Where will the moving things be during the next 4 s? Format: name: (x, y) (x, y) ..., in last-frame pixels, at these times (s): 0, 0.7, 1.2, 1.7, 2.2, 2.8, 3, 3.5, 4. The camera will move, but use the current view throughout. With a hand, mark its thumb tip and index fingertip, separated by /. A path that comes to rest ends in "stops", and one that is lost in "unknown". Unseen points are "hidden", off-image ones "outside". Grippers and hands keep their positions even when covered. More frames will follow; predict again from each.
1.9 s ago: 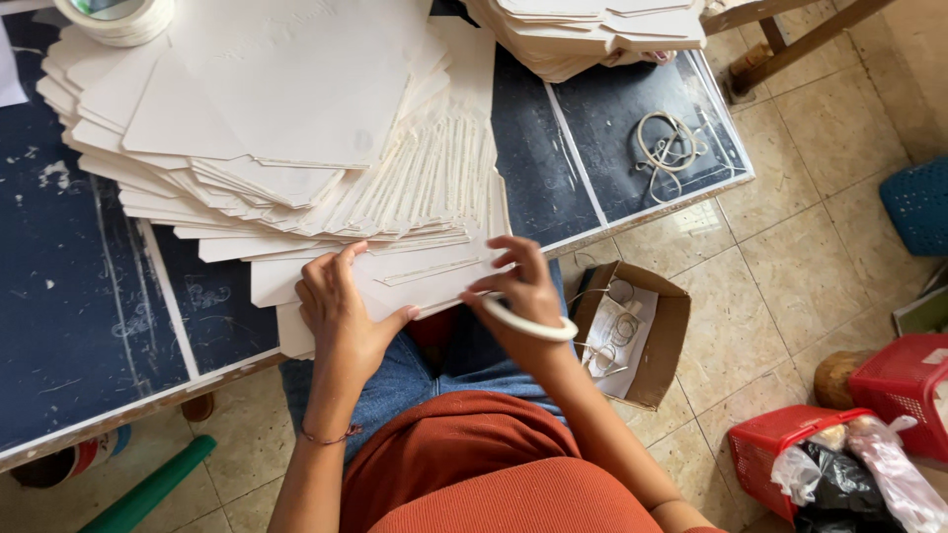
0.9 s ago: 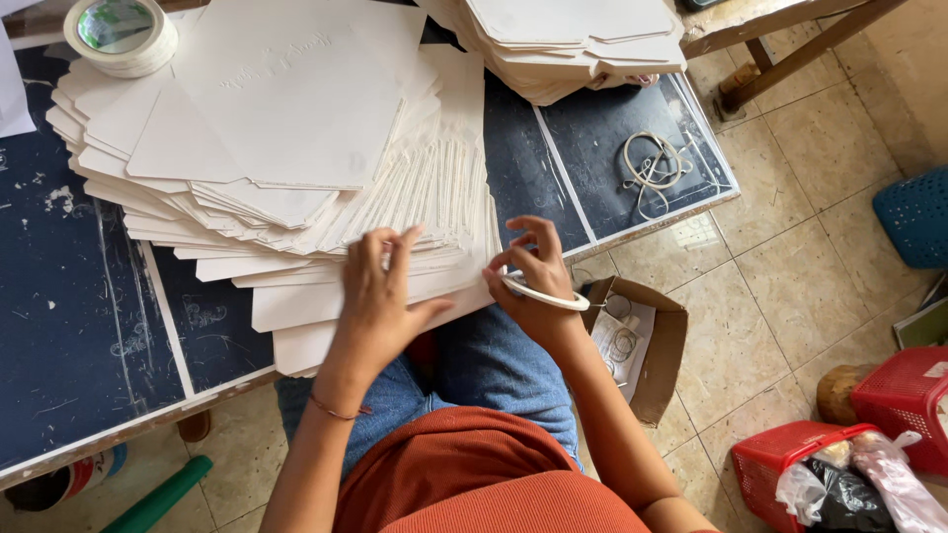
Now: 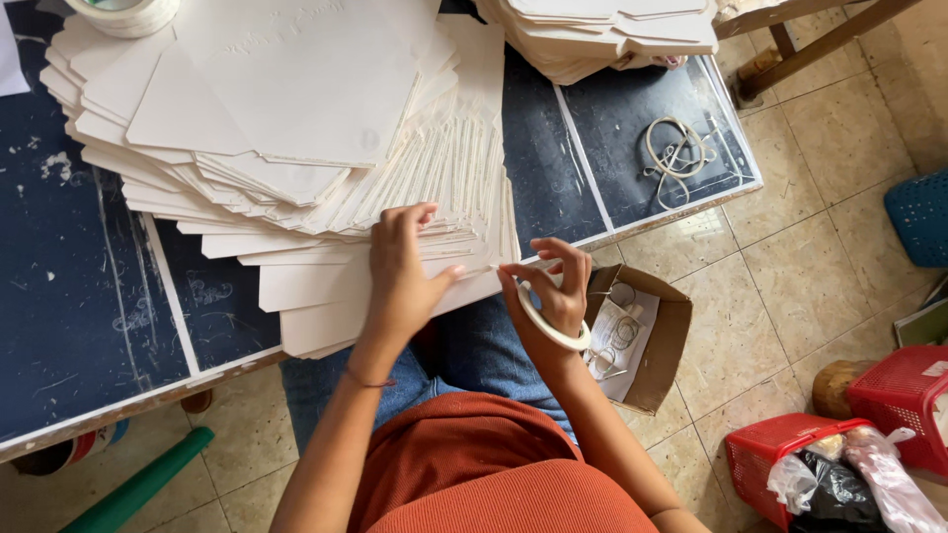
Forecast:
thin white tape roll: (552, 315) (514, 339) (535, 325) (569, 303) (559, 287) (557, 315) (539, 334) (497, 342) (569, 307)
left hand: (457, 277)/(433, 208) (412, 296)/(377, 226) (419, 323)/(369, 246) (480, 298)/(446, 228) (401, 248)/(414, 206) (485, 263)/(445, 200) (463, 260)/(433, 203) (418, 319)/(369, 252) (468, 306)/(424, 237)
right hand: (505, 268)/(509, 271) (441, 312)/(448, 307) (471, 298)/(474, 292) (513, 279)/(525, 279) (500, 246)/(509, 244) (504, 273)/(506, 277) (479, 304)/(486, 297) (435, 310)/(439, 310) (513, 283)/(526, 283)

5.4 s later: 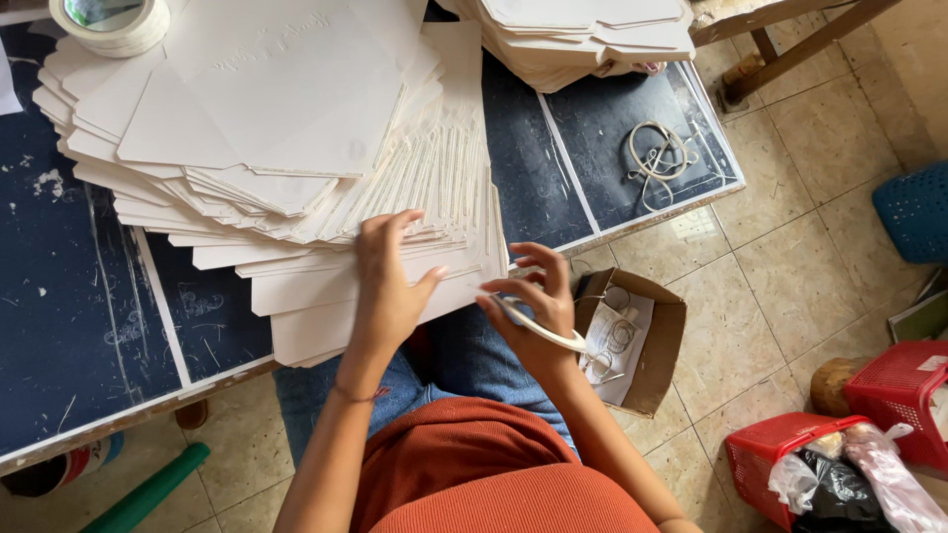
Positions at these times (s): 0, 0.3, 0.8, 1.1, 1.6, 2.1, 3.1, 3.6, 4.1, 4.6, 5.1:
thin white tape roll: (539, 323) (478, 332) (558, 305) (557, 302) (553, 284) (549, 297) (504, 342) (558, 304) (552, 281) (547, 299) (497, 336)
left hand: (443, 272)/(421, 211) (395, 323)/(359, 257) (407, 327)/(364, 259) (452, 304)/(409, 244) (389, 226)/(390, 243) (471, 265)/(439, 213) (406, 320)/(370, 264) (474, 302)/(454, 258) (368, 244)/(382, 212) (476, 268)/(419, 187) (400, 305)/(348, 220)
right hand: (482, 294)/(487, 286) (415, 317)/(423, 314) (496, 283)/(508, 281) (502, 279)/(517, 279) (492, 245)/(503, 244) (492, 264)/(498, 264) (437, 312)/(445, 304) (503, 280)/(522, 280) (491, 245)/(505, 244) (494, 265)/(500, 269) (424, 322)/(432, 311)

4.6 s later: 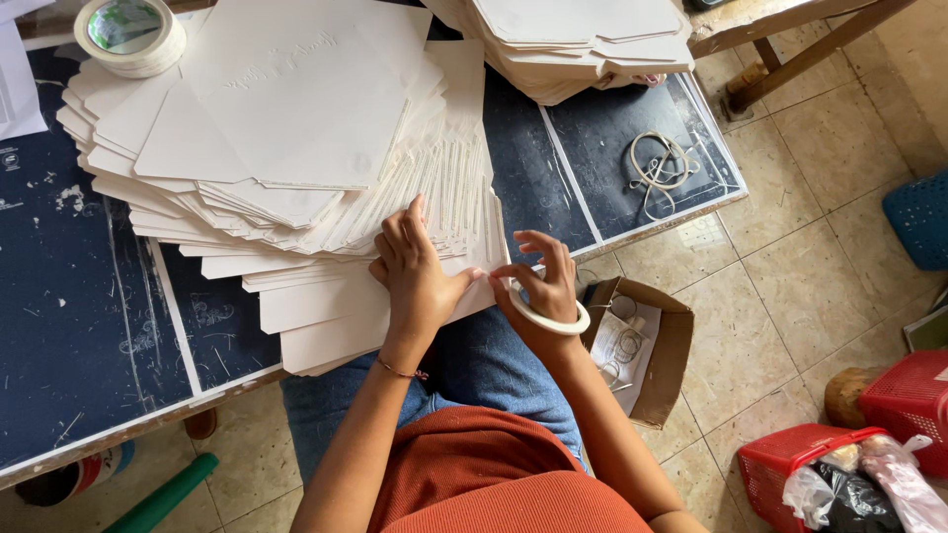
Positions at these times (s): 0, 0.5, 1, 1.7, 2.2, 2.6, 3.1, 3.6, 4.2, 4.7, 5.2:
thin white tape roll: (548, 308) (499, 345) (532, 330) (570, 302) (545, 298) (552, 337) (483, 351) (570, 311) (575, 299) (559, 301) (540, 340)
left hand: (478, 278)/(421, 200) (404, 315)/(353, 233) (410, 337)/(342, 255) (390, 275)/(404, 260) (460, 280)/(428, 217) (469, 275)/(427, 209) (408, 336)/(356, 259) (435, 323)/(364, 238) (364, 254)/(389, 238) (473, 280)/(439, 200) (448, 262)/(410, 203)
right hand: (495, 275)/(501, 279) (427, 332)/(435, 321) (468, 306)/(478, 301) (505, 258)/(521, 261) (493, 270)/(498, 269) (495, 296)/(497, 295) (414, 328)/(422, 326) (510, 288)/(525, 288) (507, 248)/(527, 249) (501, 268)/(507, 266) (474, 310)/(477, 299)

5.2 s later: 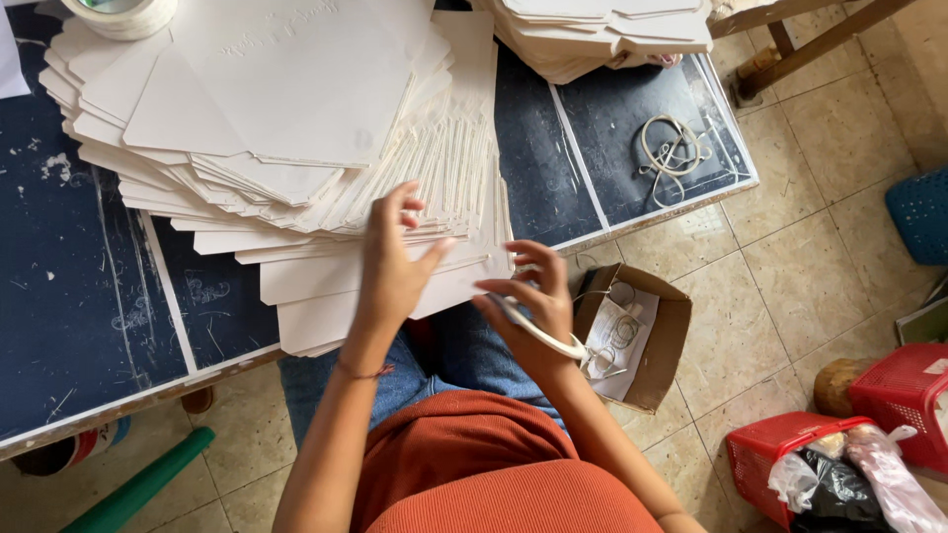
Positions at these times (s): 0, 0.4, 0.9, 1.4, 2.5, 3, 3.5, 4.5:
thin white tape roll: (544, 327) (490, 334) (567, 302) (581, 296) (538, 327) (495, 339) (563, 307) (555, 303)
left hand: (451, 244)/(413, 182) (414, 318)/(353, 234) (423, 313)/(342, 222) (380, 256)/(402, 234) (439, 262)/(408, 192) (409, 317)/(342, 228) (480, 295)/(428, 207) (480, 265)/(429, 178)
right hand: (477, 294)/(480, 283) (422, 307)/(427, 303) (505, 277)/(519, 278) (513, 244)/(526, 245) (474, 293)/(478, 291) (430, 304)/(430, 302) (501, 275)/(522, 279) (499, 263)/(504, 266)

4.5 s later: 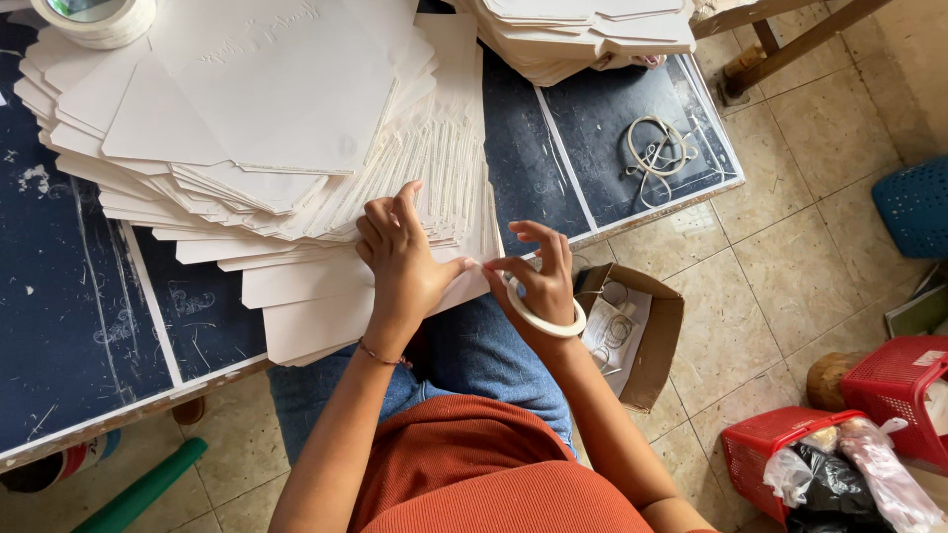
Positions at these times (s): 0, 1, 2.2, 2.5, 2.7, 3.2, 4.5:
thin white tape roll: (545, 306) (542, 321) (555, 295) (552, 330) (532, 333) (490, 338) (552, 292)
left hand: (470, 269)/(417, 183) (399, 325)/(338, 247) (464, 270)/(429, 194) (472, 269)/(426, 192) (432, 259)/(392, 195) (404, 324)/(351, 239) (461, 272)/(423, 179)
right hand: (489, 267)/(493, 271) (481, 288)/(492, 283) (497, 264)/(504, 264) (498, 288)/(498, 290) (465, 302)/(470, 300) (423, 310)/(426, 308) (492, 261)/(498, 260)

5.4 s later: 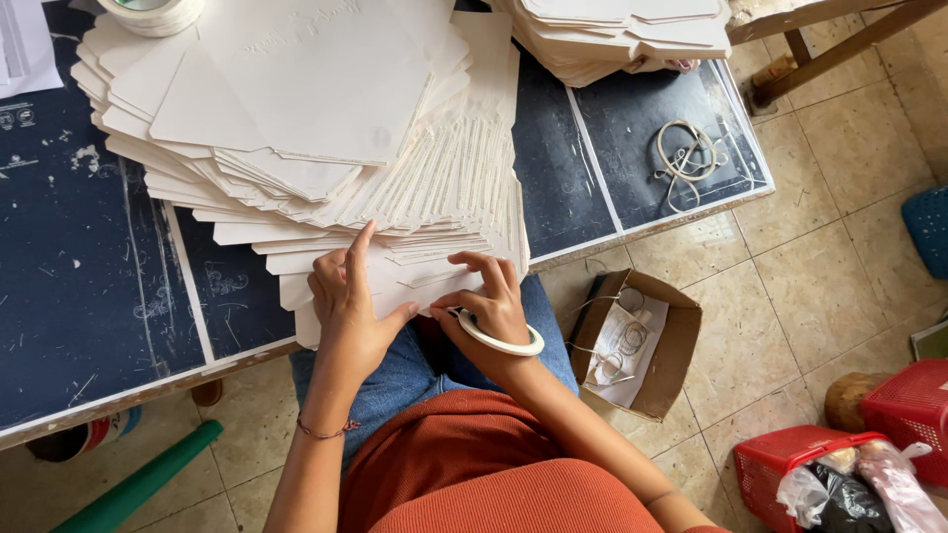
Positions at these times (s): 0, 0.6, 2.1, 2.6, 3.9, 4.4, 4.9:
thin white tape roll: (501, 332) (585, 305) (557, 326) (504, 337) (569, 282) (572, 322) (499, 334)
left hand: (417, 316)/(371, 223) (461, 304)/(423, 229) (461, 262)/(432, 190) (428, 314)/(378, 228) (476, 261)/(445, 193) (484, 260)/(446, 189) (422, 318)/(357, 234)
right hand: (433, 309)/(439, 306) (524, 279)/(540, 281) (494, 289)/(498, 282) (435, 309)/(439, 304) (515, 249)/(525, 243) (518, 278)/(519, 276) (432, 310)/(437, 308)

